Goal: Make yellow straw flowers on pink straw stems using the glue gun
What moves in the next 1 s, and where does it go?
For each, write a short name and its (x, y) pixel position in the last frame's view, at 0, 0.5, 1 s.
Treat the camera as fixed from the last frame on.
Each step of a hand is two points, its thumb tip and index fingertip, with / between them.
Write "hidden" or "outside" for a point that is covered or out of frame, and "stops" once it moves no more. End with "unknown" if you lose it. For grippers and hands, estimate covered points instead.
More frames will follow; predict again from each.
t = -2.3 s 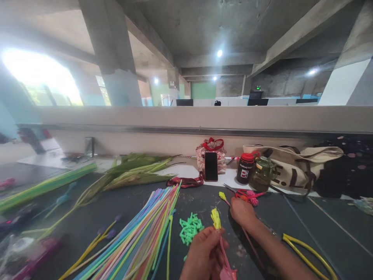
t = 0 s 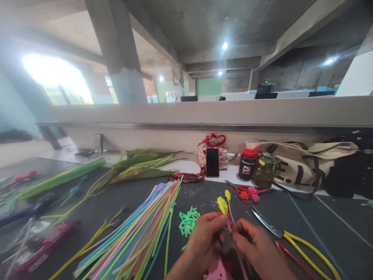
yellow straw flower on pink stem: (230, 227) (225, 232) (217, 232)
left hand: (229, 217)/(228, 226) (225, 222)/(222, 228) (219, 219)/(217, 229)
right hand: (234, 234)/(236, 244) (225, 240)/(226, 251) (298, 256)/(288, 245)

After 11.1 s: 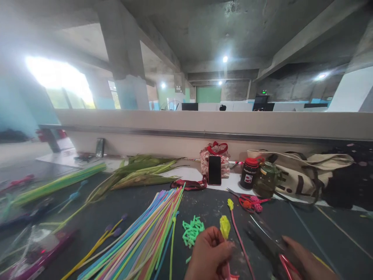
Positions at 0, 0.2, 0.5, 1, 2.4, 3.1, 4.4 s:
yellow straw flower on pink stem: (226, 247) (229, 247) (237, 233) (243, 238) hidden (243, 223) (243, 223)
yellow straw flower on pink stem: (238, 235) (238, 235) (238, 235) (253, 244) (237, 233) stops
large scissors with red and yellow handles: hidden (293, 253) (289, 246) (299, 249) stops
left hand: (234, 245)/(222, 248) (233, 234)/(227, 242) (240, 219)/(233, 221) (249, 212)/(246, 217) (219, 230)/(216, 230) stops

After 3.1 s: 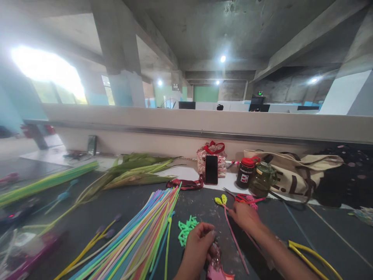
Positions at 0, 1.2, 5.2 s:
left hand: (216, 232)/(213, 232) (218, 232)/(215, 231) (157, 217)/(154, 219)
right hand: (231, 212)/(234, 211) (282, 276)/(274, 268) unknown

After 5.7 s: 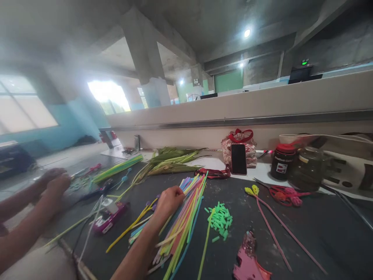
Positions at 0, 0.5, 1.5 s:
large scissors with red and yellow handles: (357, 213) outside outside
yellow plastic straw: hidden (270, 266) outside
left hand: (183, 196)/(183, 199) outside outside

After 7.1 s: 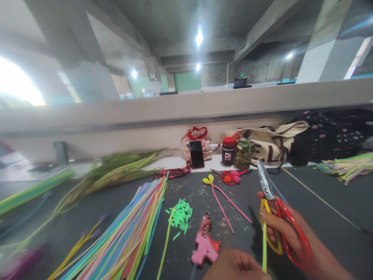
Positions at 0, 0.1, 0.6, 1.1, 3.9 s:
large scissors with red and yellow handles: (273, 202) (269, 200) (251, 200) (257, 196) hidden
yellow plastic straw: (265, 245) (260, 239) (240, 228) (247, 227) (250, 229)
left hand: outside (273, 276)/outside (248, 243)/(253, 254) (255, 257)/(254, 263) (267, 265)/(262, 273)
right hand: (262, 210)/(261, 199) (260, 208)/(259, 206) (242, 208)/(241, 212) (245, 207)/(246, 194) unknown

